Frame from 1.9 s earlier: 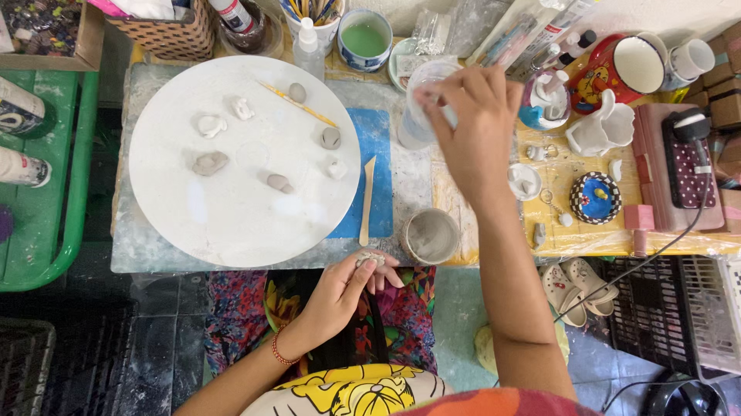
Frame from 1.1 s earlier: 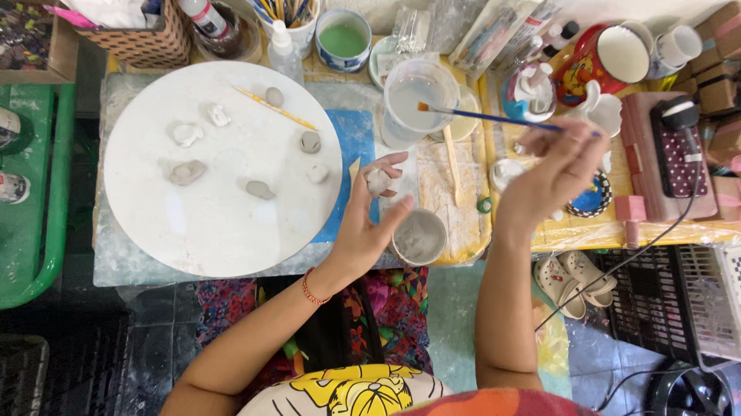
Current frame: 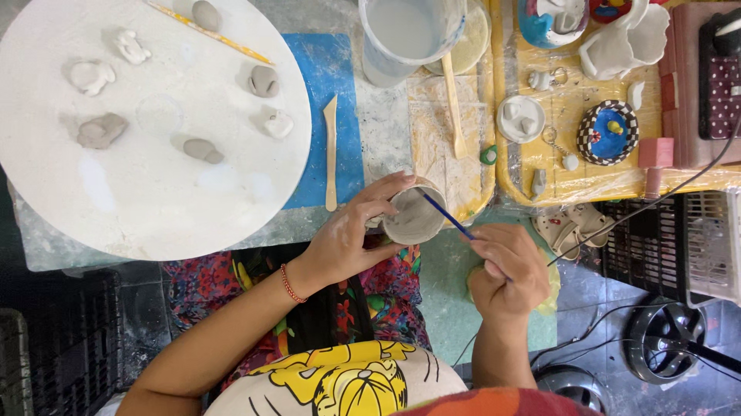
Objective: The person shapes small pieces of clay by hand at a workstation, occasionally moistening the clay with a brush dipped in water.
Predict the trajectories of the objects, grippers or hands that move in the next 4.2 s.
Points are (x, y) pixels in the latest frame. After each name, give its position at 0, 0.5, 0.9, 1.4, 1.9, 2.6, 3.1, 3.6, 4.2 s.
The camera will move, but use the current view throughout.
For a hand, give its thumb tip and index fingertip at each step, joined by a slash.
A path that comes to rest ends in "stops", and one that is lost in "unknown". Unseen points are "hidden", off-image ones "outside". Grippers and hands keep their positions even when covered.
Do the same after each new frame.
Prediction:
blue-handled paintbrush: (459, 226) (445, 262) (447, 269) (454, 249) (474, 236) (455, 253) (450, 243) (456, 237) (456, 240)
right hand: (481, 253)/(489, 244) (454, 274)/(467, 268) (458, 283)/(468, 271) (493, 264)/(485, 254) (507, 261)/(500, 252) (458, 250)/(453, 249) (463, 245)/(453, 243) (461, 245)/(457, 240) (454, 244)/(456, 244)

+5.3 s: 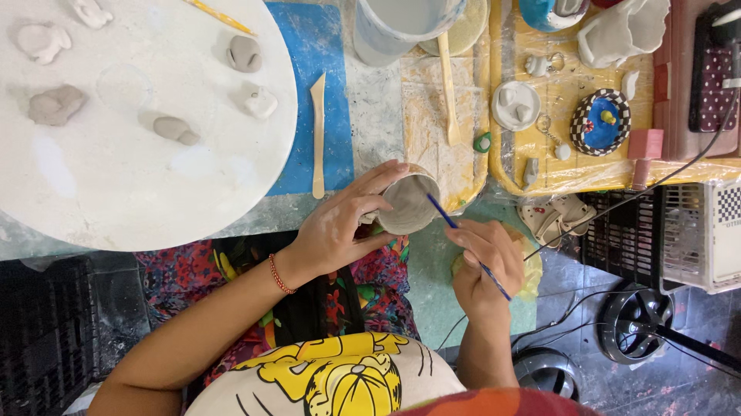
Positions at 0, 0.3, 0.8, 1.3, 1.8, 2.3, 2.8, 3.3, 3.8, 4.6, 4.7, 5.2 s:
blue-handled paintbrush: (461, 236) (452, 233) (455, 234) (461, 231) (439, 243) (436, 250) (449, 242) (462, 232) (458, 239) (445, 248) (452, 231) (453, 216)
small grey sculpted clay piece: (369, 217) (367, 217) (368, 214) (367, 215) (365, 213) (367, 214) (365, 215) (364, 214) (363, 213) (361, 209) (358, 205) (355, 191)
left hand: (399, 240)/(385, 208) (400, 240)/(386, 207) (399, 239)/(386, 205) (399, 239)/(386, 205) (399, 238)/(389, 203) (399, 239)/(387, 206) (401, 237)/(387, 206) (400, 238)/(386, 206) (397, 237)/(385, 205) (396, 236)/(384, 202) (395, 235)/(381, 196) (398, 229)/(375, 185)
right hand: (463, 243)/(460, 237) (455, 235)/(451, 232) (455, 231)/(450, 234) (459, 232)/(452, 237) (437, 245)/(436, 246) (440, 251)/(445, 254) (446, 241)/(448, 244) (463, 234)/(453, 236) (457, 234)/(446, 239) (446, 244)/(438, 240) (453, 235)/(443, 232) (457, 215)/(448, 214)

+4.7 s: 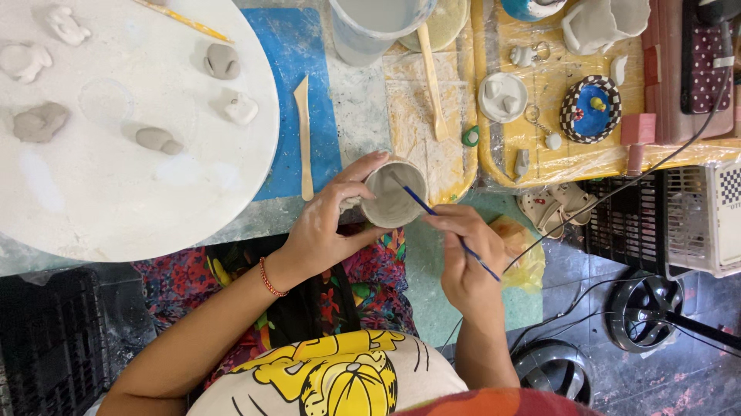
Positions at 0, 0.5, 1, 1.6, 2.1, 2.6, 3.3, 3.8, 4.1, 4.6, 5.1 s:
blue-handled paintbrush: (445, 225) (445, 210) (434, 210) (441, 227) (444, 246) (444, 233) (460, 238) (435, 239) (431, 234) (444, 228) (435, 238)
small grey sculpted clay piece: (350, 202) (346, 189) (346, 188) (349, 198) (355, 207) (353, 198) (359, 210) (350, 195) (353, 195) (352, 193) (348, 187)
right hand: (446, 229)/(436, 227) (448, 209)/(440, 208) (436, 208)/(426, 207) (436, 226)/(430, 228) (438, 241)/(431, 240) (443, 231)/(439, 233) (465, 235)/(451, 234) (436, 237)/(429, 238) (433, 231)/(428, 232) (440, 224)/(432, 226) (440, 230)/(429, 234)

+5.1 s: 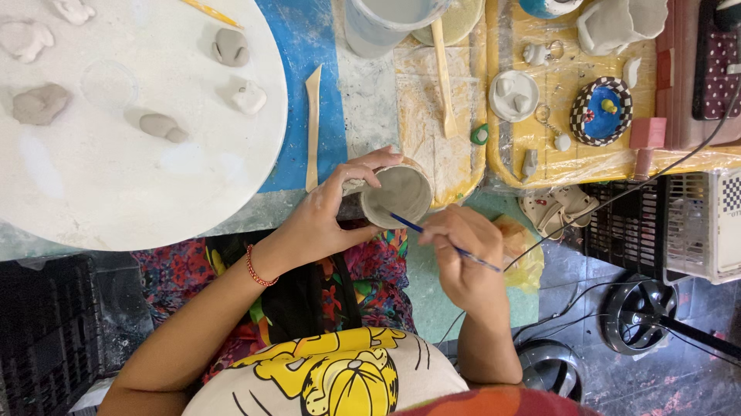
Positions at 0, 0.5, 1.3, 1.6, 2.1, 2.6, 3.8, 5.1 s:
blue-handled paintbrush: (439, 238) (450, 208) (447, 221) (450, 220) (446, 215) (447, 206) (473, 207) (444, 224)
small cup of grey clay slip: (396, 195) (395, 193) (394, 194) (394, 193) (392, 184) (389, 180) (390, 195) (393, 206)
small grey sculpted clay piece: (352, 185) (351, 181) (351, 182) (351, 181) (346, 173) (341, 167) (343, 172) (353, 184)
left hand: (386, 231)/(375, 188) (386, 230)/(371, 182) (385, 229)/(373, 183) (384, 230)/(371, 181) (386, 226)/(368, 170) (386, 220)/(364, 164) (390, 235)/(363, 172) (393, 252)/(375, 179)
right hand: (444, 231)/(433, 234) (464, 211)/(443, 211) (451, 219)/(437, 223) (454, 215)/(439, 221) (443, 200)/(428, 208) (449, 198)/(431, 205) (493, 202)/(470, 205) (430, 218)/(438, 217)

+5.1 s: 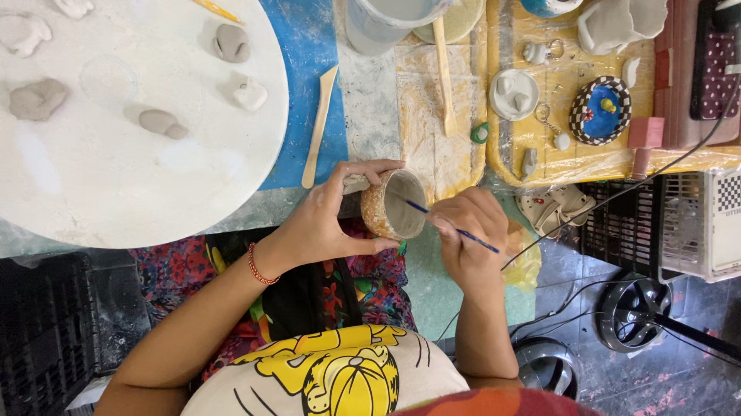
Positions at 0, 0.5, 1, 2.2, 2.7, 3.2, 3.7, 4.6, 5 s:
blue-handled paintbrush: (446, 223) (450, 226) (456, 226) (450, 228) (447, 226) (442, 242) (439, 224) (446, 213) (443, 224)
small cup of grey clay slip: (395, 205) (394, 204) (388, 191) (385, 183) (388, 188) (387, 187) (386, 185) (384, 179) (392, 191)
small grey sculpted clay piece: (355, 183) (356, 190) (340, 205) (325, 183) (332, 194) (333, 195) (329, 184) (329, 174) (342, 195)
wooden clay modelling knife: (318, 127) (318, 127) (318, 127) (318, 127) (318, 127) (318, 127) (318, 127) (336, 136) (332, 136)
left hand: (395, 251)/(377, 178) (394, 248)/(377, 190) (389, 230)/(372, 190) (382, 219)/(347, 170) (381, 224)/(359, 180) (381, 224)/(361, 180) (383, 222)/(354, 172) (382, 216)/(352, 164) (382, 227)/(365, 185)
right hand: (432, 217)/(440, 216) (433, 219)/(443, 220) (449, 212)/(448, 218) (449, 222)/(439, 219) (446, 218)/(436, 220) (433, 226)/(437, 225) (445, 215)/(430, 214) (449, 206)/(436, 206) (441, 212)/(438, 216)

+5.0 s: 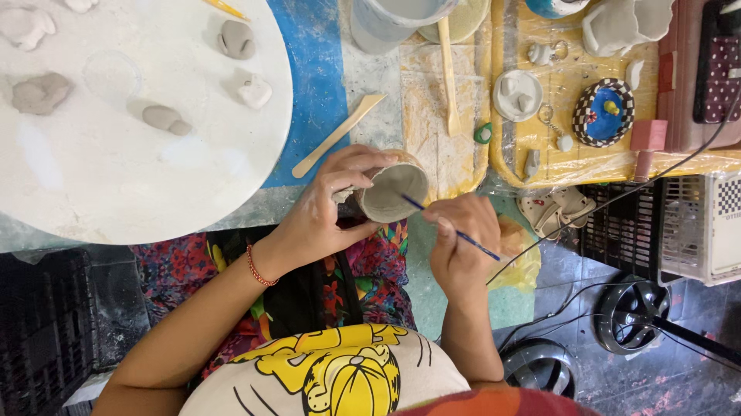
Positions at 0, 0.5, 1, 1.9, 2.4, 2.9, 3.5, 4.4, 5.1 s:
blue-handled paintbrush: (445, 224) (457, 203) (472, 198) (455, 225) (465, 241) (473, 244) (483, 249) (456, 217) (471, 229)
small cup of grey clay slip: (394, 191) (393, 186) (375, 172) stops
small grey sculpted clay piece: (343, 194) (343, 193) (313, 186) (359, 231) (358, 240) (359, 240) (357, 236) (366, 242) (358, 242)
left hand: (382, 226)/(366, 184) (388, 224)/(368, 179) (312, 183)/(339, 172) (333, 211)/(373, 231) (346, 216)/(368, 240) (344, 216)/(369, 238) (343, 212)/(371, 235) (355, 223)/(396, 227) (343, 220)/(386, 222)
right hand: (443, 212)/(439, 216) (490, 194)/(464, 202) (511, 192)/(483, 200) (497, 220)/(488, 214) (505, 246)/(497, 235) (515, 249)/(505, 236) (533, 263)/(523, 242) (502, 197)/(482, 206) (525, 215)/(503, 222)

